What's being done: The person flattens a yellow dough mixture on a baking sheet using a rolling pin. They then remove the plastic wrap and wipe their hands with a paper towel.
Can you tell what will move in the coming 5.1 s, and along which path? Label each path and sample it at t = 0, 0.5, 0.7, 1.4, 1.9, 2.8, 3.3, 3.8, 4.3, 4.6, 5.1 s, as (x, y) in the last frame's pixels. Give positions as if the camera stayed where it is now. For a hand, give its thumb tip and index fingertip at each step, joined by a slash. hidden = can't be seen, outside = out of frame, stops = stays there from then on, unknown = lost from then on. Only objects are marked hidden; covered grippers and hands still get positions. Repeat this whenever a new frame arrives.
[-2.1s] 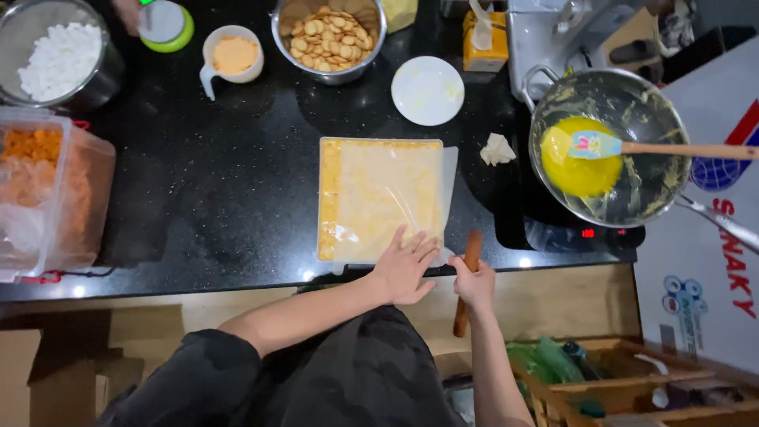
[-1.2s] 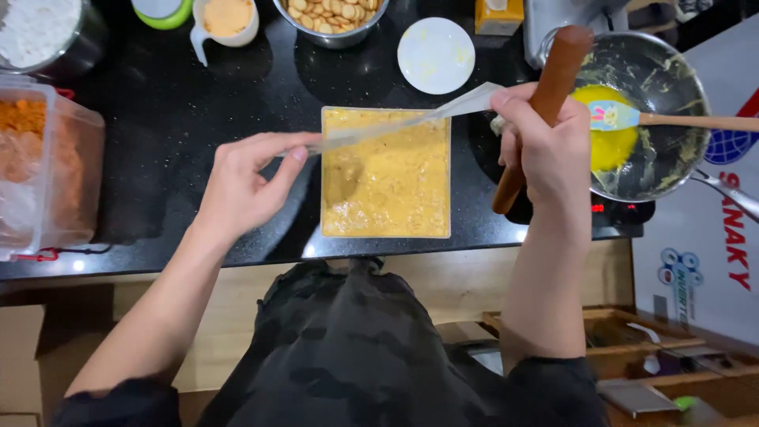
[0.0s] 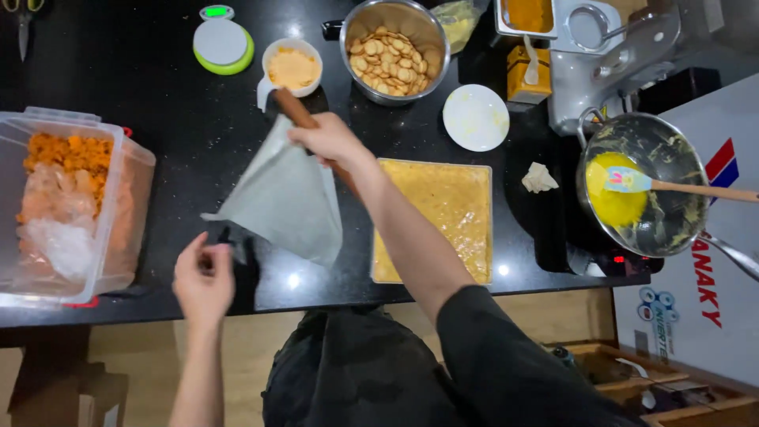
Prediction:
translucent white parchment sheet: (285, 199) (280, 197) (239, 208) (248, 210) (245, 210) (259, 214) stops
wooden rolling pin: (324, 146) (318, 131) (271, 128) (306, 205) (289, 213) (248, 209) (241, 216) (246, 221) stops
square tray of yellow dough: (433, 222) (433, 222) (433, 222) (433, 222) (433, 222) (433, 222) (433, 222) (434, 221) (441, 227) (428, 214) (158, 36)
left hand: (224, 249)/(207, 235) (242, 228)/(237, 214) (173, 253)/(174, 241) (234, 289)/(240, 258) (226, 280)/(232, 254) (243, 242)/(224, 222) (243, 249)/(217, 236) (393, 259)/(384, 250) (374, 217)/(382, 244) (346, 198)/(346, 232) outside/(55, 33)
right hand: (290, 139)/(297, 140) (281, 121)/(284, 126) (229, 116)/(237, 124) (279, 171)/(317, 182) (272, 192)/(288, 193) (480, 232)/(485, 232) (511, 245)/(518, 244) (487, 253)/(489, 256) (521, 234)/(506, 265) (502, 235)/(506, 241) (246, 45)/(266, 62)

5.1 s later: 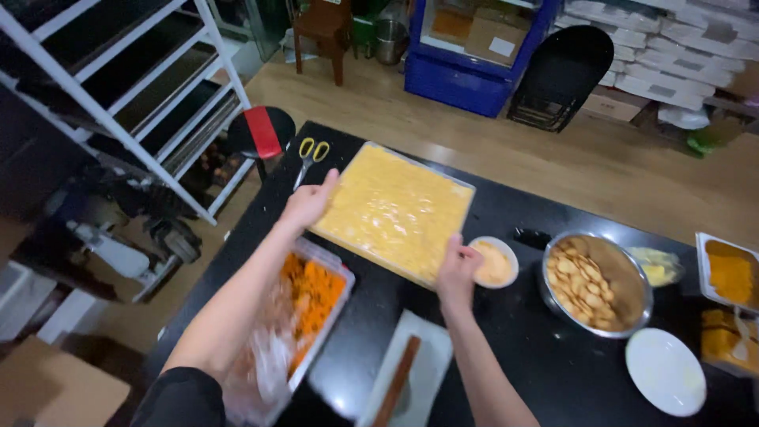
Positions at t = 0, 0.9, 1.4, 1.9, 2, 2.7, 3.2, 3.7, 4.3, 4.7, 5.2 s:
square tray of yellow dough: (394, 212) (357, 190) stops
left hand: (338, 171)/(335, 198) (319, 171)/(304, 187) (313, 170)/(301, 184) (405, 240)/(401, 228) (471, 353)/(474, 339) outside outside outside outside outside outside
right hand: (458, 239)/(464, 252) (391, 206)/(398, 217) (398, 244)/(404, 247) (482, 368)/(477, 364) outside outside outside unknown

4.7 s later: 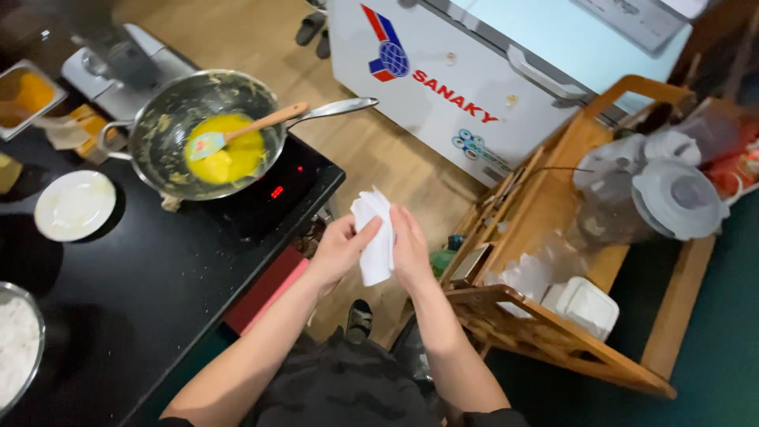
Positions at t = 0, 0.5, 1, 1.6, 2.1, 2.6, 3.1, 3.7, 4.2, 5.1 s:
white paper towel: (375, 235) (288, 281) (189, 371) (140, 410) (124, 398) (106, 414) (92, 411) (184, 418) (194, 405) outside
left hand: (378, 219)/(378, 229) (259, 262)/(262, 281) (134, 412)/(147, 405) outside outside outside outside/(121, 407) outside (141, 423)/outside outside
right hand: (390, 211)/(380, 210) (291, 267)/(287, 280) (187, 373)/(178, 380) (118, 396)/(143, 405) (106, 370)/(117, 394) (52, 405)/outside outside outside outside outside

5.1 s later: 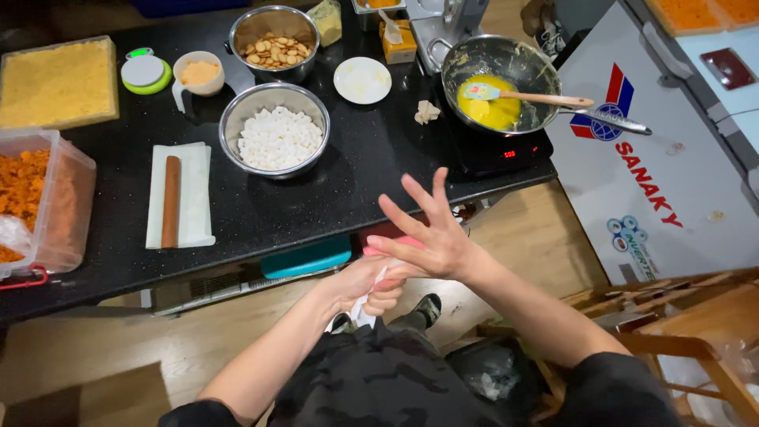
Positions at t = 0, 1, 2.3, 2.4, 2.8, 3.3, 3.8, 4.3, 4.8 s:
white paper towel: (370, 299) (403, 230) hidden hidden hidden (382, 214) (376, 242) (413, 161) (381, 200)
left hand: (403, 257)/(383, 281) (319, 194)/(369, 168) (403, 213)/(402, 172) (417, 230)/(409, 185) (426, 217)/(411, 184) (402, 222)/(370, 124) (398, 267)/(413, 151) (252, 167)/(343, 129) (318, 215)/(390, 157)
right hand: (380, 283)/(366, 244) (422, 223)/(417, 224) (398, 167)/(388, 186) (396, 172)/(387, 190) (391, 177)/(395, 205) (381, 218)/(388, 236) (367, 243)/(389, 268) (418, 177)/(410, 171) (388, 210)/(392, 213)

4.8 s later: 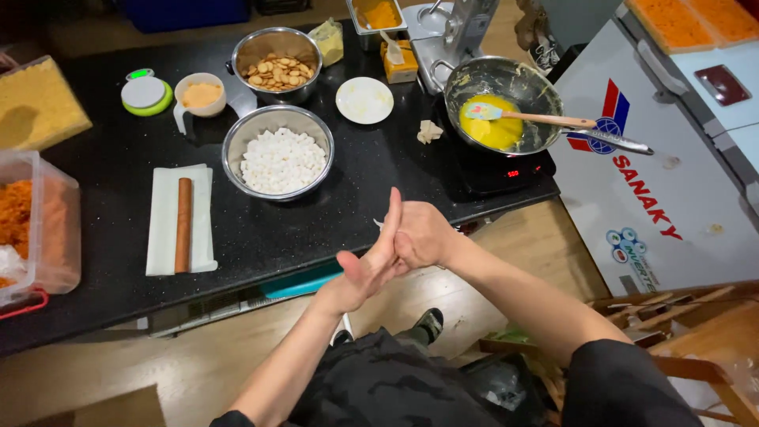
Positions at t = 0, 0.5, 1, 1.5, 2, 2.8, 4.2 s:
white paper towel: (389, 229) (456, 199) (452, 199) (448, 200) (389, 222) (376, 245) (387, 242)
left hand: (330, 257)/(399, 189) (234, 266)/(329, 177) (279, 242)/(357, 186) (349, 288)/(368, 179) (416, 299)/(398, 241) (392, 282)/(357, 195) (381, 232)/(372, 193)
right hand: (396, 240)/(400, 241) (470, 183)/(460, 206) (373, 243)/(379, 258) (467, 174)/(440, 199) (402, 201)/(384, 220) (369, 237)/(376, 234) (386, 231)/(373, 231)

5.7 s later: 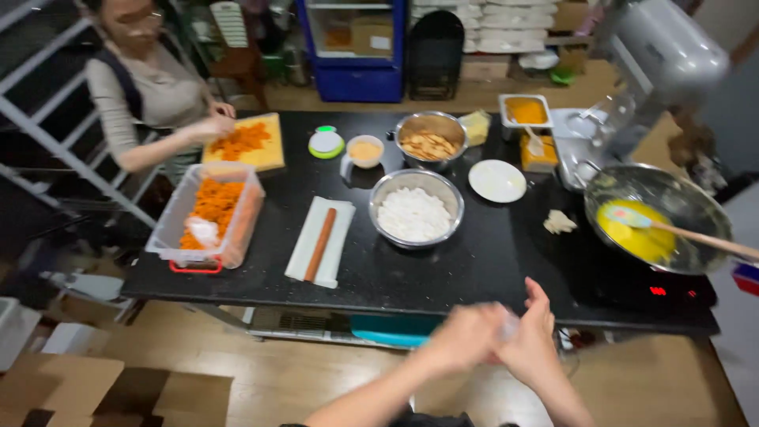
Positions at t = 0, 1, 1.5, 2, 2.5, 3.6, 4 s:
white paper towel: (506, 325) (460, 298) (505, 349) (460, 313) (510, 321) (567, 353) (546, 331)
left hand: (499, 316)/(496, 337) (448, 269)/(460, 274) (498, 354)/(496, 359) (452, 289)/(457, 315) (493, 300)/(522, 327) (547, 403)/(577, 320) (540, 339)/(560, 279)
right hand: (489, 333)/(529, 283) (596, 283)/(531, 265) (551, 331)/(464, 338) (553, 322)/(535, 288) (490, 299)/(550, 278) (524, 377)/(557, 318) (527, 324)/(522, 362)

